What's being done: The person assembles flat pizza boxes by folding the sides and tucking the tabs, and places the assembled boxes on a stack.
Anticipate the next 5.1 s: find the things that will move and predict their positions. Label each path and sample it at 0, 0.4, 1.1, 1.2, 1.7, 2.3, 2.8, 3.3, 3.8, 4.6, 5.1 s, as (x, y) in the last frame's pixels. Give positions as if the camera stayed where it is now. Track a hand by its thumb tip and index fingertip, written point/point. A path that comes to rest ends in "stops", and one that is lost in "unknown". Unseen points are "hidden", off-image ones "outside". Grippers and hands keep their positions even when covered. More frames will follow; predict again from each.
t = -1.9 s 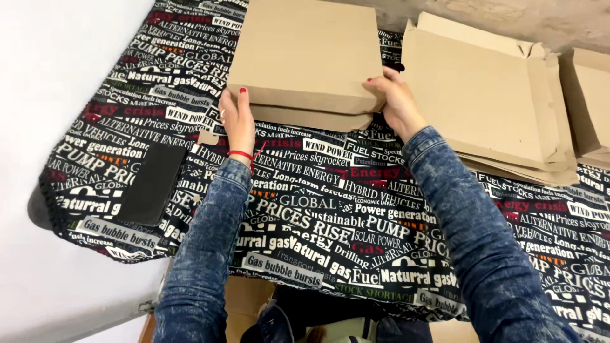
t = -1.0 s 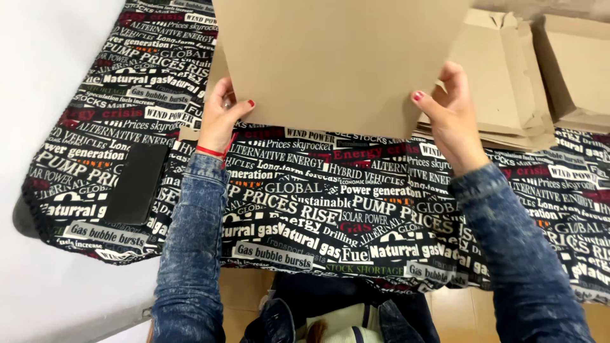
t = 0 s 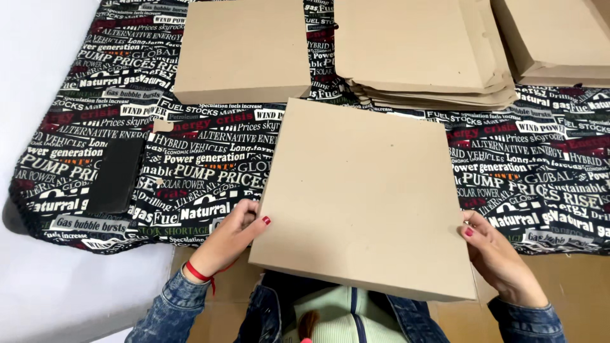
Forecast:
brown cardboard pizza box lid: (363, 195) (376, 166) (219, 15) (222, 17) (216, 46) stops
brown cardboard pizza box base tray: hidden hidden (351, 202) (351, 202) (351, 201) (339, 208) (333, 203) (332, 202) (328, 203) (354, 168) (348, 188)
left hand: (266, 220)/(265, 217) (256, 221)/(254, 193) (204, 71)/(210, 62) (204, 70)/(211, 64) (249, 114)/(248, 102) (278, 135)/(278, 131) (277, 120)/(278, 117) (278, 119)/(276, 117) (272, 148)/(262, 129) (259, 115)/(257, 103) (271, 129)/(275, 121)
right hand: (462, 229)/(460, 225) (498, 225)/(474, 195) (458, 186)/(458, 166) (452, 175)/(454, 155) (418, 138)/(422, 129) (418, 135)/(418, 141) (419, 142)/(418, 147) (420, 142)/(419, 149) (419, 151)/(417, 156) (463, 232)/(463, 231) (442, 253)/(440, 261)

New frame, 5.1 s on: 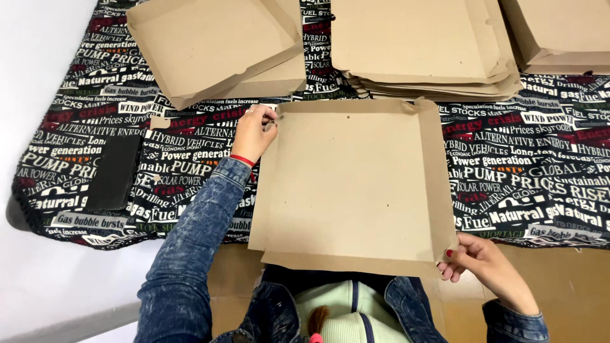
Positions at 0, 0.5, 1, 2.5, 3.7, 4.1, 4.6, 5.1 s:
brown cardboard pizza box base tray: (351, 186) (348, 189) (343, 196) (343, 193) (373, 161) (351, 180) (360, 168) (425, 60)
left hand: (272, 127)/(276, 119) (270, 121)/(276, 113) (272, 122)/(271, 121) (273, 119)/(268, 90) (265, 160)/(246, 121) (260, 122)/(259, 110) (263, 124)/(264, 112) (228, 100)/(260, 98)
right hand: (447, 252)/(445, 260) (444, 258)/(440, 266) (432, 271)/(438, 281) (431, 269)/(426, 277) (400, 261)/(397, 251) (454, 244)/(445, 228) (465, 222)/(461, 216) (508, 128)/(505, 118)

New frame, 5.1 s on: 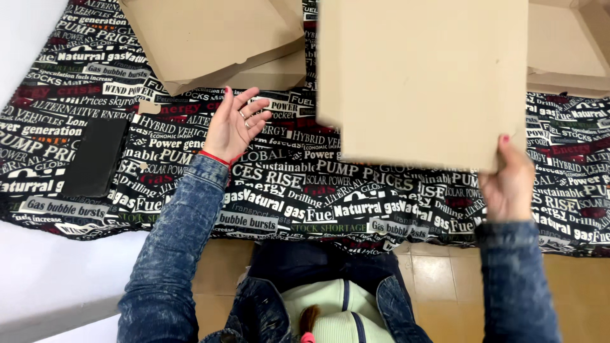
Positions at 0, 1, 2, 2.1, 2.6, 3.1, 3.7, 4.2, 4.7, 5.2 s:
brown cardboard pizza box lid: (211, 31) (211, 31) (213, 24) (221, 35) (336, 219) (337, 213) (338, 212) (337, 210) (322, 206) (323, 207)
brown cardboard pizza box base tray: (424, 67) (412, 37) (418, 36) stops
left hand: (227, 89)/(259, 90) (252, 98)/(275, 99) (222, 87)/(224, 76) (222, 104)/(228, 96) (284, 296)/(285, 290) (378, 133)/(382, 122) (377, 133)/(376, 132) (258, 153)/(257, 127) (250, 135)/(247, 132) (249, 131)/(252, 129)
right hand: (498, 138)/(494, 129) (459, 74)/(483, 52) (427, 168)/(419, 148) (433, 171)/(424, 153) (415, 152)/(406, 134) (400, 130)/(395, 117) (402, 129)/(407, 121) (387, 133)/(384, 127) (388, 132)/(388, 132) (389, 131)/(391, 133)

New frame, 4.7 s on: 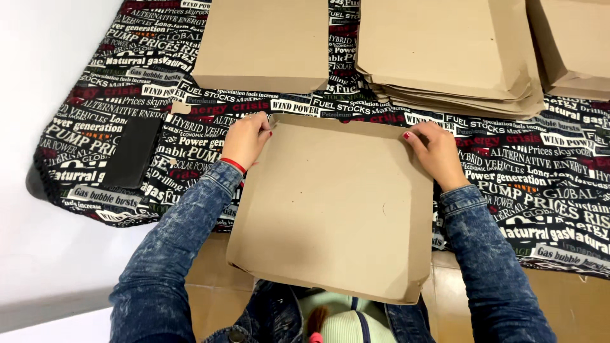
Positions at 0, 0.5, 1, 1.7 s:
left hand: (268, 133)/(266, 130) (267, 129)/(270, 128) (270, 135)/(275, 112) (270, 125)/(259, 94)

